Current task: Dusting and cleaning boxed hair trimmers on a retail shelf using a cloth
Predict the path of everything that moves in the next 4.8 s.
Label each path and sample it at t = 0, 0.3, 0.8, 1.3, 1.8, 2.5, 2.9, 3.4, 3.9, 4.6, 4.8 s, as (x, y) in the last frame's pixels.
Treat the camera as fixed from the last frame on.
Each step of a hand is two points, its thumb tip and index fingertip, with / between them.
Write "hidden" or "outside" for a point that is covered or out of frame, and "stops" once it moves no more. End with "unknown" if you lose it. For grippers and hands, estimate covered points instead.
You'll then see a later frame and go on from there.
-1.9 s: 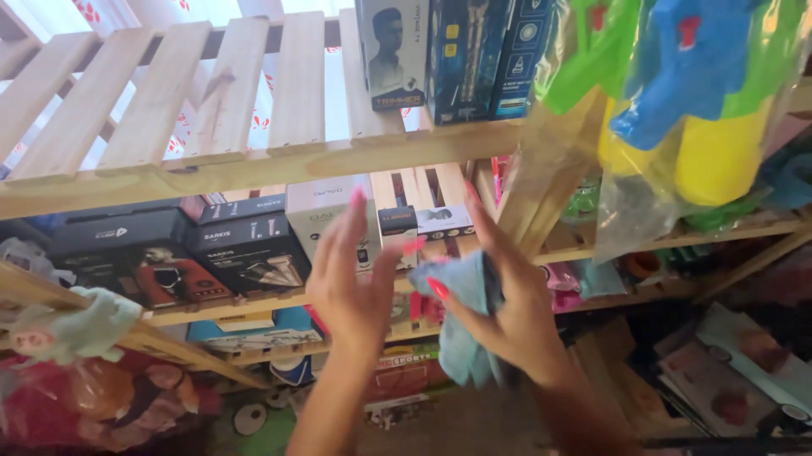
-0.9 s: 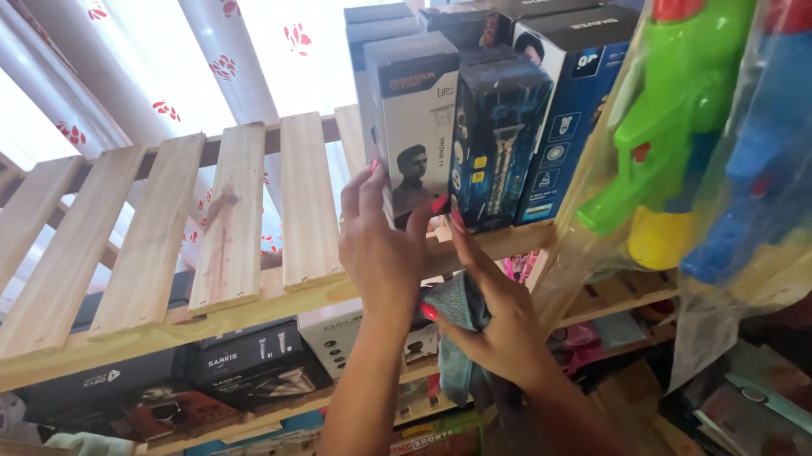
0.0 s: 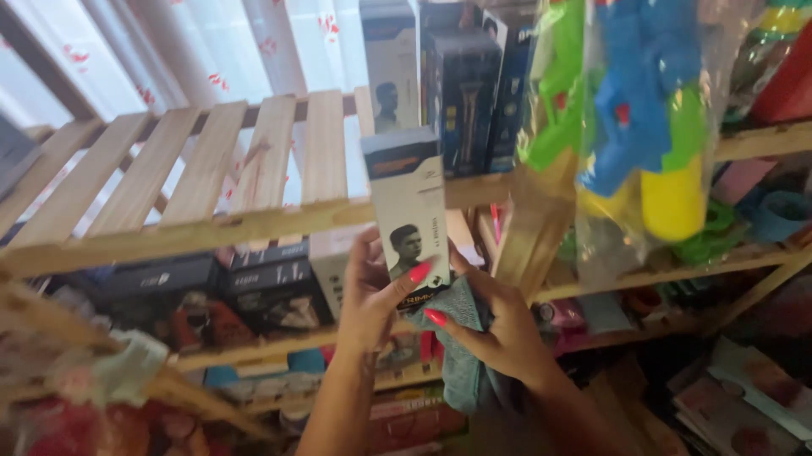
blue-grey cleaning cloth: (464, 342) (511, 454) outside (405, 430) outside outside outside outside outside outside (413, 443)
white and black Vintage T9 trimmer box: (409, 213) (411, 312) (392, 409) outside outside outside outside outside outside outside outside
left hand: (426, 279)/(399, 231) (409, 349)/(405, 301) (338, 429)/(430, 399) (328, 448)/(392, 452) (320, 449)/outside outside outside/(336, 444) (323, 450)/(359, 398) outside/(350, 425) outside outside
right hand: (434, 315)/(445, 247) (466, 414)/(466, 336) outside (396, 401)/(367, 384) outside outside/(376, 454) outside outside outside outside (413, 405)/(370, 413)

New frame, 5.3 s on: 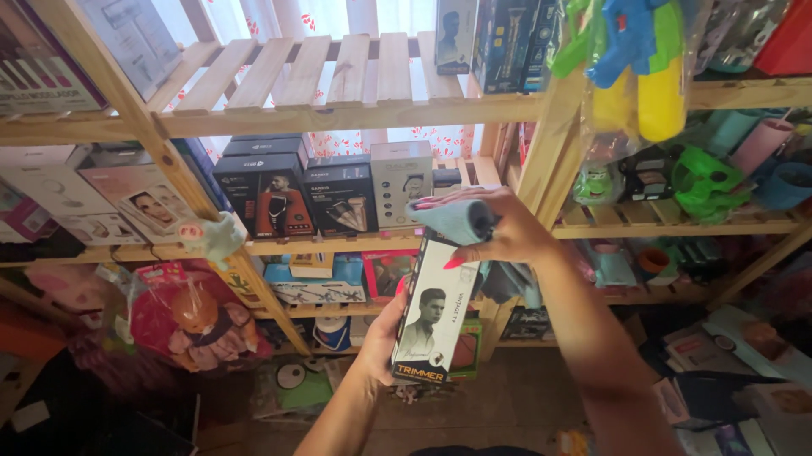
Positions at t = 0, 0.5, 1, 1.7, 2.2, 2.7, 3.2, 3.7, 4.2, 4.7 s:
blue-grey cleaning cloth: (467, 228) (476, 238) (455, 304) (496, 263) (427, 284) (485, 252) (453, 310) (493, 271) (472, 266) (466, 259)
white and black Vintage T9 trimmer box: (435, 304) (430, 275) (409, 246) (409, 262) (394, 234) (423, 241) (408, 235) (476, 212) (456, 221) (455, 213)
left hand: (406, 295)/(446, 293) (403, 274)/(417, 258) (390, 258)/(385, 227) (392, 251)/(398, 235) (372, 221)/(387, 211) (402, 236)/(397, 217) (384, 232)/(383, 219) (458, 227)/(451, 193) (445, 233)/(434, 213) (443, 226)/(432, 209)
right hand: (453, 262)/(435, 211) (451, 242)/(459, 241) (409, 326)/(438, 293) (489, 248)/(504, 239) (424, 298)/(417, 265) (489, 270)/(471, 239) (457, 309)/(435, 308) (466, 269)/(482, 258) (470, 264)/(472, 250) (463, 254)/(468, 240)

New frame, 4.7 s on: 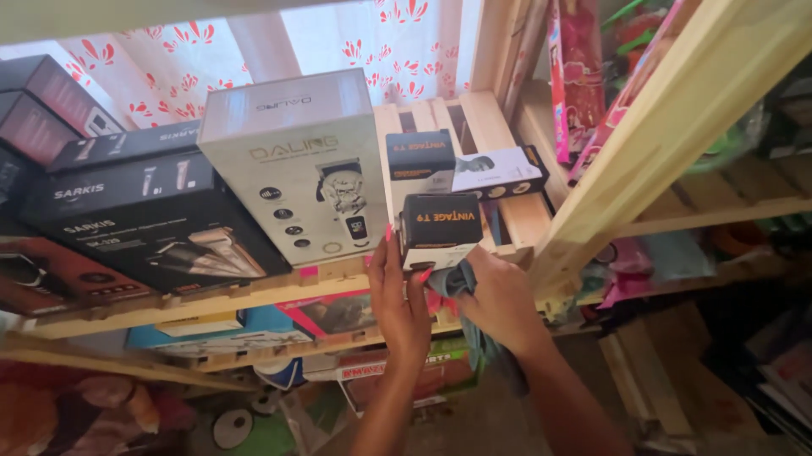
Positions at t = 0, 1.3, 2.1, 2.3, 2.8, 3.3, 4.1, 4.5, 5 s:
blue-grey cleaning cloth: (467, 304) (461, 299) (498, 291) (497, 297) (499, 312) (524, 349) (541, 321) (482, 350) (440, 339)
white and black Vintage T9 trimmer box: (440, 234) (414, 185) (415, 167) stops
white and black Vintage T9 trimmer box: (497, 172) (497, 172) (497, 172) (485, 173) (485, 176) (485, 199) (479, 281) (447, 234) (423, 229)
white and black Vintage T9 trimmer box: (420, 162) (410, 135) (396, 112) stops
left hand: (418, 267)/(391, 234) (409, 251)/(393, 246) (470, 251)/(472, 216) (477, 216)/(473, 172) (503, 201)/(499, 163) (502, 239)/(509, 210) (480, 319)/(452, 252) (419, 225)/(409, 179) (402, 224)/(381, 188)
right hand: (461, 295)/(467, 266) (445, 271)/(441, 239) (480, 241)/(486, 178) (485, 227)/(497, 174) (493, 253)/(508, 203) (518, 303)/(518, 252) (509, 316)/(531, 240) (455, 315)/(477, 252) (428, 292)/(448, 253)

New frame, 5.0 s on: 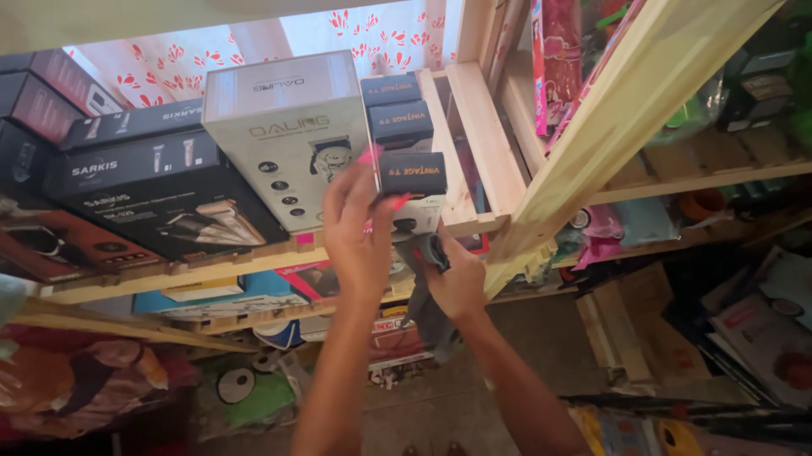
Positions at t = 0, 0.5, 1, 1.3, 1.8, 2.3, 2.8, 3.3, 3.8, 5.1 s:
blue-grey cleaning cloth: (429, 294) (426, 276) (426, 281) (437, 291) (539, 351) (565, 246) outside (440, 74) (435, 91) (447, 86)
white and black Vintage T9 trimmer box: (414, 196) (411, 175) (405, 168) (405, 167) (405, 167) hidden hidden hidden hidden hidden
left hand: (395, 193)/(377, 160) (402, 222)/(384, 213) (397, 217)/(384, 216) (389, 240)/(374, 236) (510, 289)/(442, 191) (519, 111)/outside outside outside outside outside
right hand: (418, 253)/(436, 218) (429, 250)/(438, 208) (423, 252)/(433, 200) (430, 265)/(448, 210) (539, 275)/(555, 190) (511, 259)/(598, 105) outside outside/(435, 3) (466, 46)/(435, 54) (455, 33)/(431, 15)

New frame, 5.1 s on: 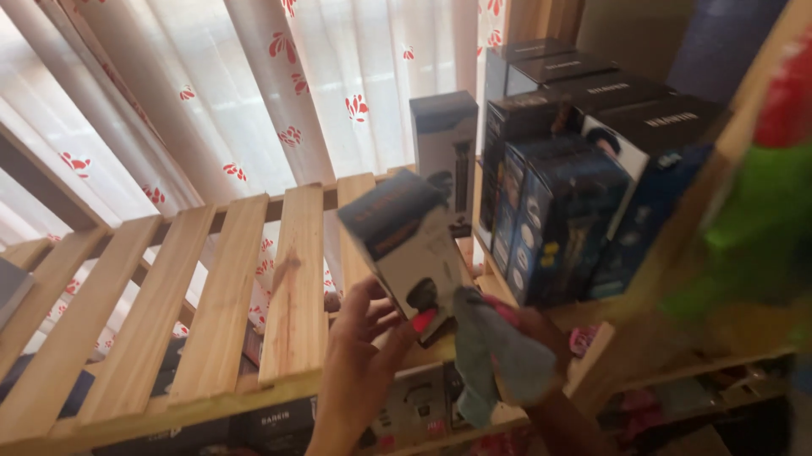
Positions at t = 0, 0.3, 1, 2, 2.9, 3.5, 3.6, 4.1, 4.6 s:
blue-grey cleaning cloth: (495, 355) (535, 386) outside outside outside outside outside outside outside
white and black Vintage T9 trimmer box: (409, 256) (439, 292) outside outside outside outside outside outside outside
left hand: (421, 318)/(406, 282) (438, 374)/(415, 315) outside outside outside outside outside outside outside
right hand: (496, 324)/(478, 307) (529, 363)/(535, 323) outside outside outside unknown

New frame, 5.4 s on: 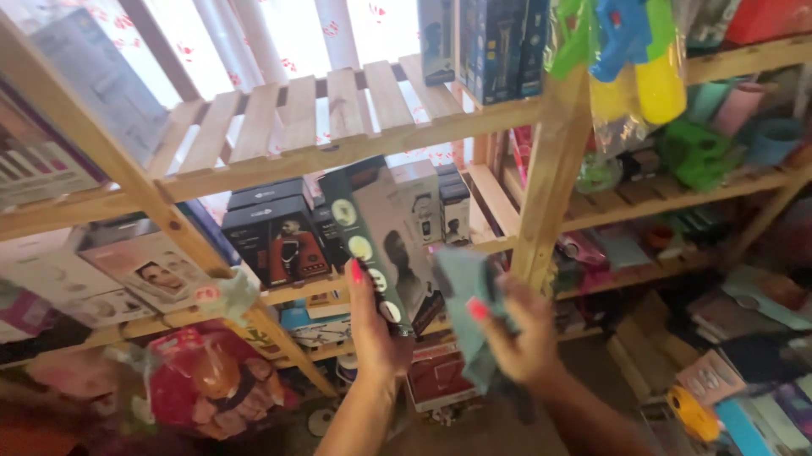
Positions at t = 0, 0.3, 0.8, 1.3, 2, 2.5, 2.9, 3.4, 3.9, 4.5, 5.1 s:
blue-grey cleaning cloth: (472, 310) (447, 249) (484, 325) (559, 294) (498, 293) (536, 313) (554, 282) (497, 260) (488, 255) (481, 258) (482, 259)
white and black Vintage T9 trimmer box: (384, 247) (427, 264) (454, 232) (451, 231) (448, 229) (472, 237) (457, 229) (470, 220) (464, 223) (457, 221) (454, 213)
left hand: (360, 272)/(375, 245) (408, 285)/(415, 253) (430, 260)/(418, 225) (476, 253)/(432, 224) (446, 242)/(437, 218) (506, 264)/(458, 249) (481, 253)/(446, 235) (466, 240)/(444, 221) (461, 240)/(442, 227) (460, 242)/(442, 232) (461, 241)/(443, 236)
right hand: (474, 308)/(471, 294) (439, 252)/(441, 203) (472, 320)/(486, 293) (537, 278)/(542, 258) (495, 307)/(486, 297) (523, 272)/(522, 270) (535, 267)/(540, 246) (486, 262)/(487, 236) (481, 256)/(482, 235) (475, 261)/(476, 237) (471, 259)/(473, 234)

